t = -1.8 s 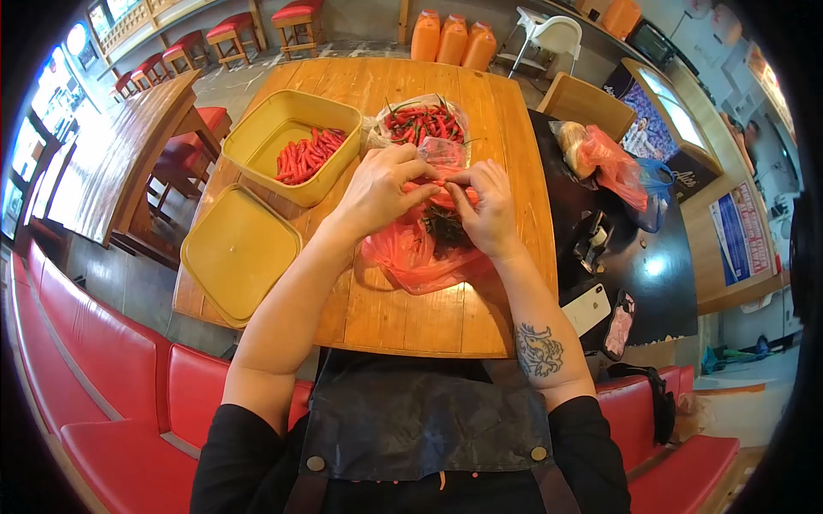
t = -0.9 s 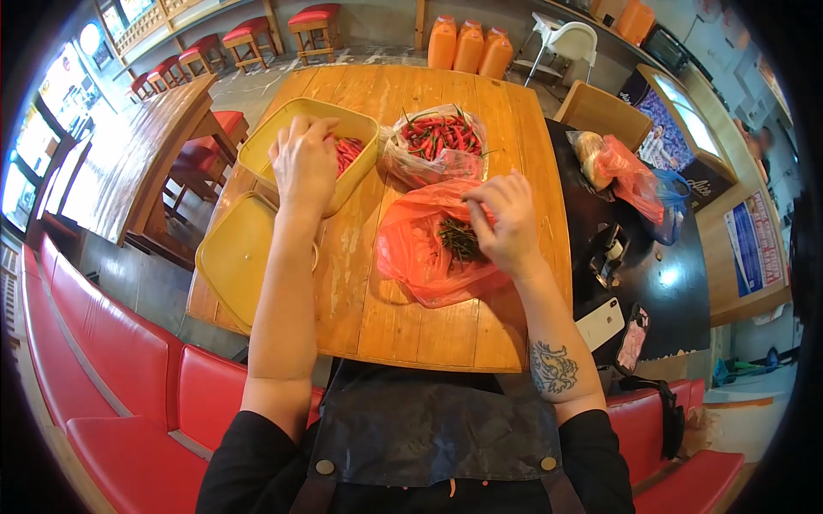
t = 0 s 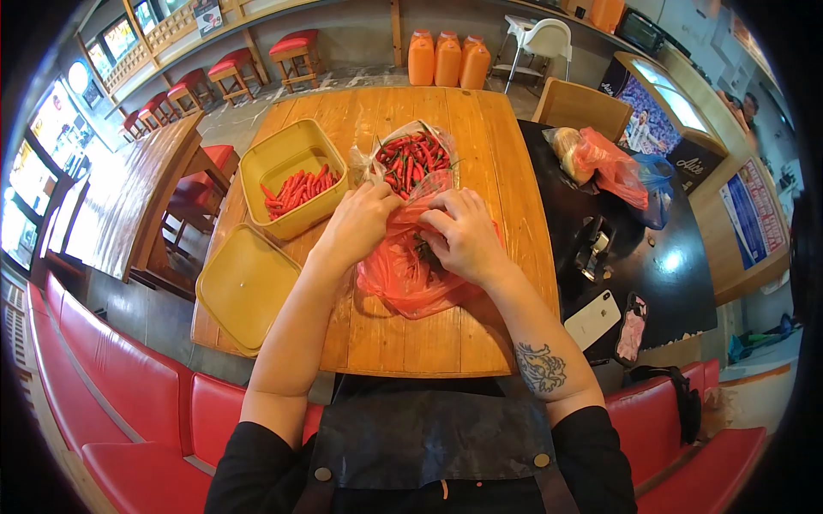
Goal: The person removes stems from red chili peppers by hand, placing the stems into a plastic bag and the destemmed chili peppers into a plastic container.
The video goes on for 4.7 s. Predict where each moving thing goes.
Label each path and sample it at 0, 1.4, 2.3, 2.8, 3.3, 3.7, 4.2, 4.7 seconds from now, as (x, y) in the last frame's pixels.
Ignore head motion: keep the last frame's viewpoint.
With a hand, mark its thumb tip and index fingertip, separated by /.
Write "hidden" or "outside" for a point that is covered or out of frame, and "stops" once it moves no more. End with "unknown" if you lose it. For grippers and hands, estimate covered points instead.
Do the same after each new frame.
red chili pepper: hidden (438, 177) (426, 207) (426, 211) (427, 209) (425, 211) (419, 222) (354, 156)
left hand: (382, 216)/(398, 201) (425, 209)/(420, 199) (424, 215)/(420, 204) (427, 221)/(419, 209) (421, 217)/(419, 204) (425, 218)/(422, 204) (421, 230)/(425, 222) (353, 161)/(359, 154)
right hand: (426, 233)/(426, 220) (435, 202)/(431, 198) (440, 212)/(444, 208) (443, 214)/(444, 209) (443, 213)/(444, 208) (439, 215)/(442, 211) (437, 227)/(440, 224) (440, 221)/(440, 219)

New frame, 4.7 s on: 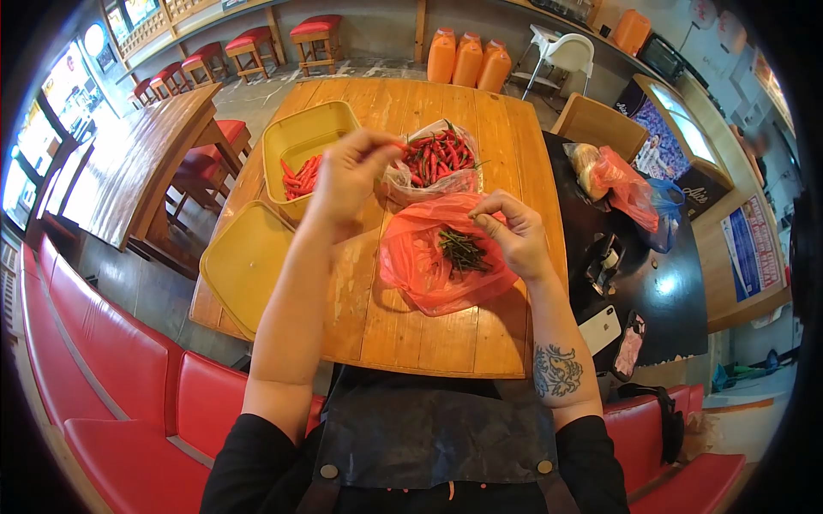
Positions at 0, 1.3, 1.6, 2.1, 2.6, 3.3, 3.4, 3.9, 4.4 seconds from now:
red chili pepper: hidden hidden hidden hidden (414, 147) (460, 197) (459, 198) (456, 210) (456, 214)
left hand: (394, 150)/(400, 143) (414, 184)/(414, 175) (414, 183)/(413, 179) (422, 158)/(421, 147) (412, 152)/(408, 141) (461, 202)/(457, 186) (461, 206)/(456, 188) (456, 216)/(454, 204) (456, 219)/(460, 211)
right hand: (474, 221)/(475, 219) (449, 240)/(445, 225) (448, 239)/(446, 225) (450, 237)/(449, 224) (456, 228)/(458, 216) (471, 211)/(475, 199) (470, 213)/(473, 200) (473, 217)/(476, 213) (467, 221)/(470, 220)

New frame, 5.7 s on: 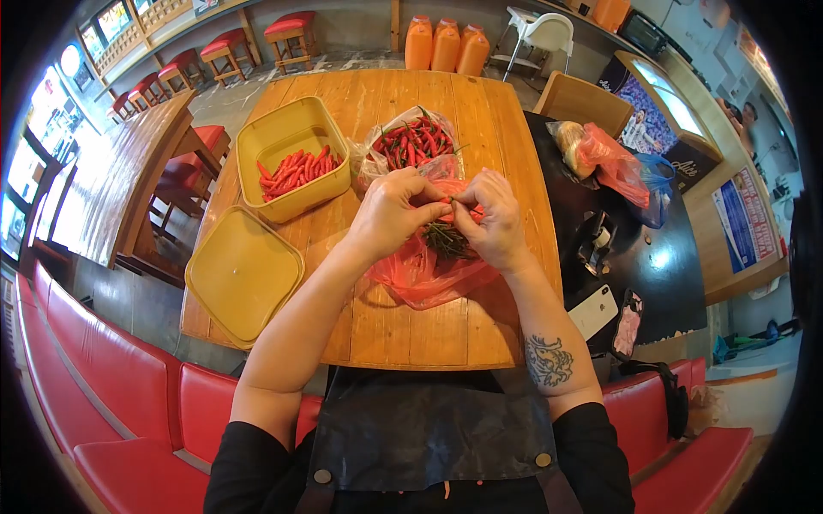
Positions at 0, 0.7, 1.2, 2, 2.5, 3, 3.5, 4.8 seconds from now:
left hand: (443, 208)/(434, 197) (430, 192)/(430, 192) (439, 205)/(437, 200) (435, 213)/(434, 207) (444, 212)/(432, 203) (441, 210)/(435, 206) (434, 202)/(438, 206) (394, 170)/(390, 159)
right hand: (454, 203)/(465, 205) (445, 211)/(449, 199) (455, 203)/(456, 198) (449, 212)/(454, 210) (451, 207)/(456, 204) (450, 206)/(455, 206) (449, 206)/(449, 205) (436, 221)/(447, 215)

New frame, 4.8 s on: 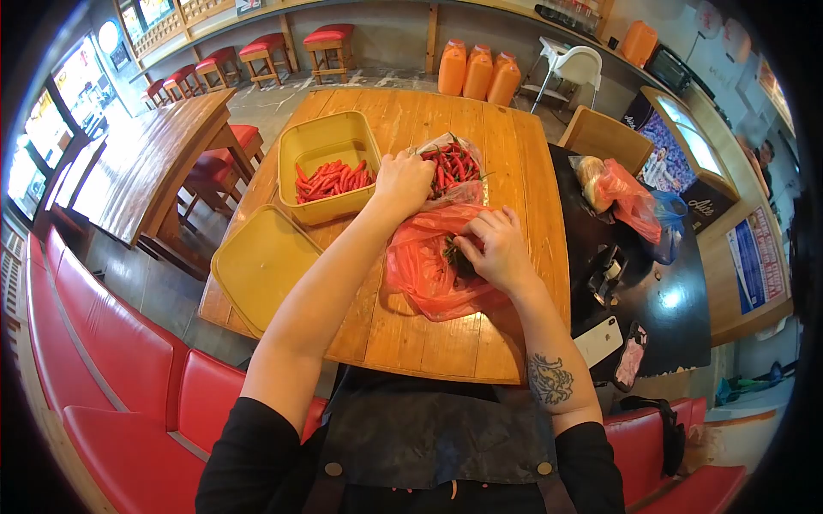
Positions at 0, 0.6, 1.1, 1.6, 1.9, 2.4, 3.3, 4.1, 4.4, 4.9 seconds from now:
red chili pepper: hidden (425, 152) (454, 209) (452, 215) (449, 216) (431, 193) hidden hidden hidden hidden
red chili pepper: hidden hidden hidden hidden hidden hidden hidden (470, 194) (456, 213) (451, 223)
left hand: (423, 190)/(422, 179) (426, 164)/(417, 154) (463, 216)/(459, 205) (461, 218)/(457, 210) (458, 222)/(455, 214) (435, 199)/(435, 192) (398, 158)/(399, 152) (461, 231)/(463, 219) (445, 216)/(450, 200) (456, 228)/(457, 213)
right hand: (459, 240)/(469, 236) (460, 236)/(467, 229) (468, 223)/(471, 211) (474, 224)/(476, 219) (473, 228)/(477, 224) (471, 231)/(472, 227) (460, 240)/(465, 233) (480, 211)/(477, 218) (469, 224)/(470, 227) (470, 225)/(472, 221)

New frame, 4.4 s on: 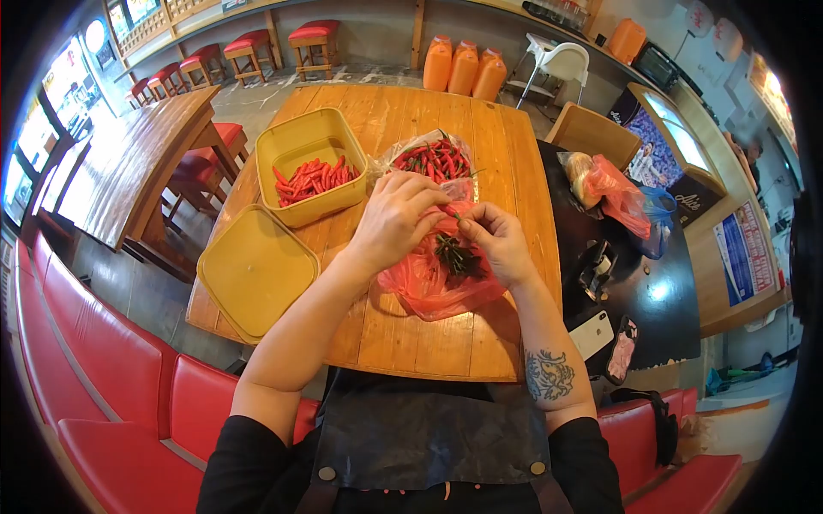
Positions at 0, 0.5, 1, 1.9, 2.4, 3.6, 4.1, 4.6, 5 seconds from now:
red chili pepper: hidden hidden hidden hidden hidden hidden (403, 182) (413, 165) (433, 238)
left hand: (438, 215)/(443, 198) (449, 227)/(450, 211) (444, 230)/(448, 221) (449, 226)/(453, 221) (345, 150)/(337, 146) (410, 197)/(418, 192) (410, 187)/(404, 171) (400, 163)/(399, 157) (452, 210)/(448, 201)
right hand: (461, 222)/(462, 226) (462, 223)/(464, 219) (460, 231)/(462, 228) (464, 228)/(463, 227) (463, 228)/(462, 224) (447, 246)/(449, 241) (445, 246)/(448, 243) (454, 236)/(456, 229) (458, 226)/(462, 204)

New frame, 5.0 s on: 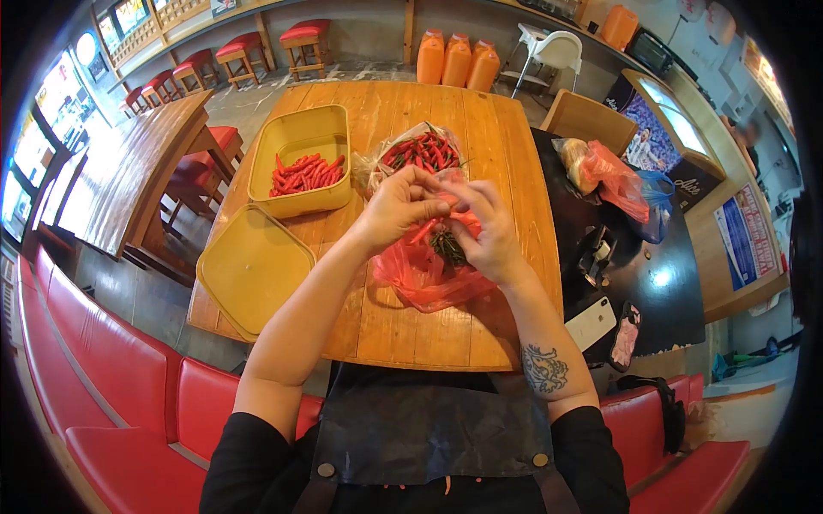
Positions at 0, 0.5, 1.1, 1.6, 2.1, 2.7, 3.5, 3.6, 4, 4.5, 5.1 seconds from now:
red chili pepper: (426, 227) (439, 212) (439, 220) (439, 222) (321, 145) hidden hidden hidden hidden hidden hidden
left hand: (443, 198)/(440, 190) (444, 220)/(444, 209) (437, 223)/(443, 216) (433, 225)/(441, 220) (315, 147)/(320, 135) (411, 190)/(424, 174) (401, 163)/(401, 157) (402, 163)/(403, 158) (407, 179)/(407, 172) (406, 184)/(416, 172) (411, 173)/(412, 162)
right hand: (450, 214)/(453, 192) (454, 214)/(461, 209) (452, 224)/(458, 220) (451, 227)/(453, 224) (449, 231)/(450, 227) (444, 234)/(446, 227) (443, 233)/(448, 228) (443, 233)/(444, 223) (453, 217)/(454, 201) (447, 224)/(452, 216) (446, 224)/(451, 215)

